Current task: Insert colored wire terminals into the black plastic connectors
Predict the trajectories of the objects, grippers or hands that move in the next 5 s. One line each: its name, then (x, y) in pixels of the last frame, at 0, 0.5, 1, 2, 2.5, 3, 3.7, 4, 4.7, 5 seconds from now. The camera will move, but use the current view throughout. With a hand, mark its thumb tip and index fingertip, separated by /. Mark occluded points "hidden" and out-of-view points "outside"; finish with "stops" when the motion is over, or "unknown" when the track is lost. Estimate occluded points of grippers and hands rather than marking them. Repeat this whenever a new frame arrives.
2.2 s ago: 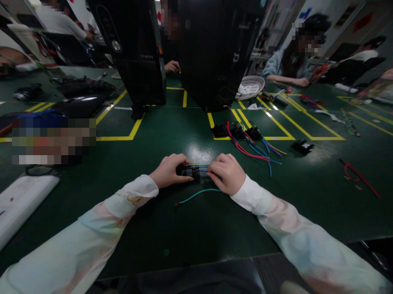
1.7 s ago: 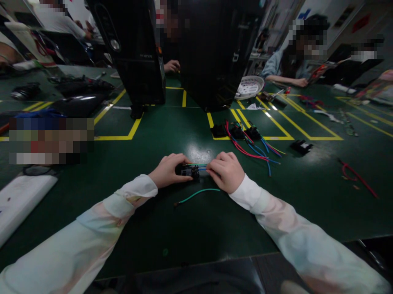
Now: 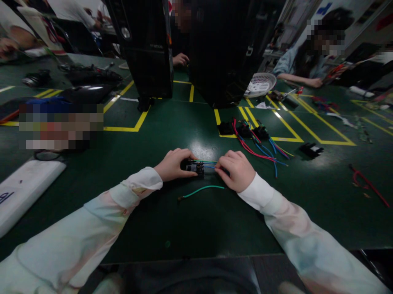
blue wire with metal terminal: (211, 167) (211, 168) (211, 167) (211, 167) (213, 171) (202, 189) stops
right hand: (216, 169)/(219, 171) (216, 171)/(218, 172) (217, 169)/(219, 170) (216, 170)/(217, 171) (217, 172)/(216, 172) (204, 192)/(203, 186) (220, 166)/(222, 164) (220, 166)/(222, 165) (219, 165)/(219, 167) (219, 166)/(219, 169)

